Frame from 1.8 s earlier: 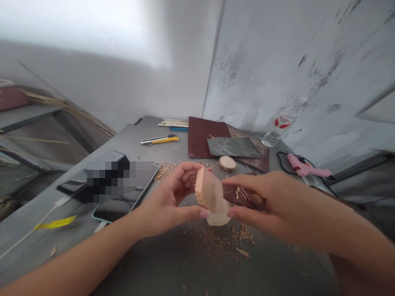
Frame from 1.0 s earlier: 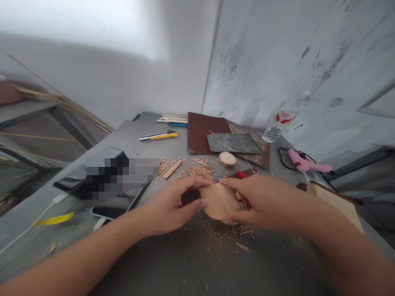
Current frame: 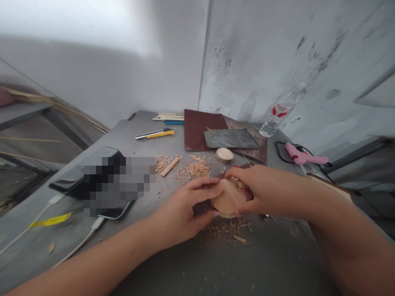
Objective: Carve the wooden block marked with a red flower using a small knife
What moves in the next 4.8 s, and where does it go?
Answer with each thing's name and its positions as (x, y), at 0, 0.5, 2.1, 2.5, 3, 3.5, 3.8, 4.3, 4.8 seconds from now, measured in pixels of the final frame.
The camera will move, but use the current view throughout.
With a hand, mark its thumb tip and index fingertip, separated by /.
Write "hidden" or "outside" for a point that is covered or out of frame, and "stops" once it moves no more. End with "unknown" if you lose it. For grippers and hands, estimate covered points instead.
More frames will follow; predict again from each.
wooden block with red flower mark: (228, 197) (245, 187) (230, 195) (217, 196) (209, 196) (206, 193) (204, 193) (207, 193) (205, 190)
small carving knife with wooden handle: hidden (261, 207) hidden hidden hidden (233, 177) (230, 181) (225, 188) (221, 195)
left hand: (214, 212)/(227, 190) (219, 220)/(224, 175) (210, 218)/(210, 195) (202, 203)/(205, 180) (204, 204)/(208, 174) (207, 201)/(217, 193) (207, 201)/(217, 190) (208, 201)/(214, 198) (206, 202)/(216, 196)
right hand: (237, 202)/(237, 192) (255, 197)/(256, 185) (233, 207)/(219, 191) (219, 212)/(212, 198) (219, 218)/(220, 208) (243, 144)/(243, 197) (217, 173)/(234, 211) (219, 174)/(239, 209) (222, 173)/(230, 212)

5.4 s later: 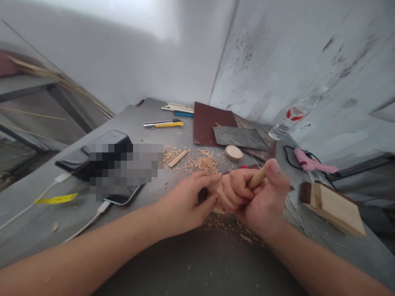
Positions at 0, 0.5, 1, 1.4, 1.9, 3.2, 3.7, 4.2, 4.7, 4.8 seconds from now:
wooden block with red flower mark: (215, 187) (214, 174) (218, 194) (216, 197) (214, 191) stops
small carving knife with wooden handle: (257, 178) (267, 163) hidden hidden hidden (262, 192) (263, 198) (265, 204) (270, 213) (267, 209)
left hand: (216, 198)/(226, 193) (213, 180)/(222, 166) (214, 195)/(221, 197) (218, 202)/(222, 183) (217, 195)/(213, 180) (217, 189)/(203, 183) stops
right hand: (266, 157)/(254, 196) (274, 138)/(261, 183) (217, 169)/(233, 194) (240, 156)/(252, 188) (255, 180)/(262, 220) (258, 178)/(264, 211) (268, 203)/(276, 239) (263, 183)/(264, 217) (272, 196)/(272, 228) (272, 217)/(265, 243)

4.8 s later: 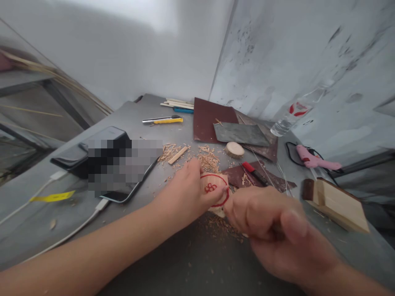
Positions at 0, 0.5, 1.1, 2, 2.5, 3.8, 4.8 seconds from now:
small carving knife with wooden handle: (272, 207) (260, 192) (263, 185) (268, 176) hidden (255, 169) (249, 197)
left hand: (218, 185)/(202, 180) (217, 187)/(201, 181) (217, 185)/(201, 181) (217, 184)/(201, 181) (218, 184)/(201, 180) (216, 184)/(207, 186) (217, 186)/(217, 181)
right hand: (280, 217)/(269, 243) (258, 165)/(258, 201) (271, 209)/(264, 238) (270, 160)/(269, 189) (258, 217)/(250, 241) (253, 148)/(256, 183) unknown

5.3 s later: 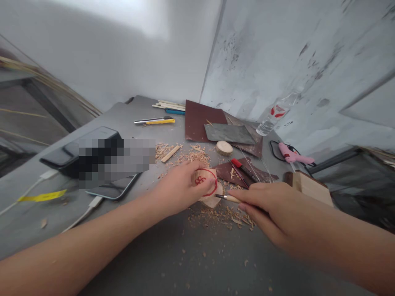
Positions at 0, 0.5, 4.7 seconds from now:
right hand: (241, 204)/(230, 210) (244, 205)/(234, 215) (255, 200)/(245, 208)

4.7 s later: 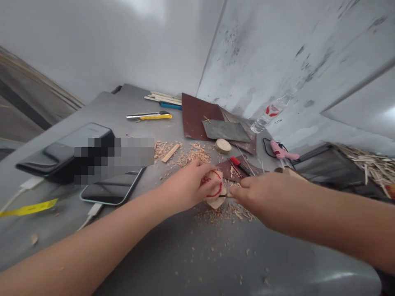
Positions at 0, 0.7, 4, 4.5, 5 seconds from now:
wooden block with red flower mark: (212, 183) (212, 193) (214, 187) stops
small carving knife with wooden handle: (231, 195) (237, 177) hidden hidden hidden
left hand: (217, 182)/(219, 177) (219, 186)/(213, 192) (219, 183)/(218, 178) stops
right hand: (257, 197)/(247, 204) (227, 180)/(226, 193) (259, 176)/(268, 214) (273, 182)/(262, 223) (264, 174)/(270, 216)

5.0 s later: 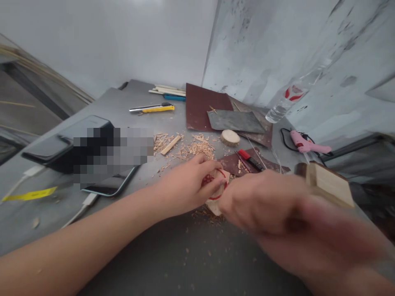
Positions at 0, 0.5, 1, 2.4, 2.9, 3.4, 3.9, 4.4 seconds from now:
left hand: (221, 178)/(221, 174) (222, 178)/(221, 175) (221, 178)/(220, 176) (222, 175)/(220, 174) (212, 172)/(210, 177) (212, 172)/(208, 179) (213, 172)/(209, 178) (213, 172)/(211, 176)
right hand: (266, 162)/(282, 226) (267, 182)/(271, 228) (258, 170)/(277, 229) (246, 187)/(262, 230) unknown

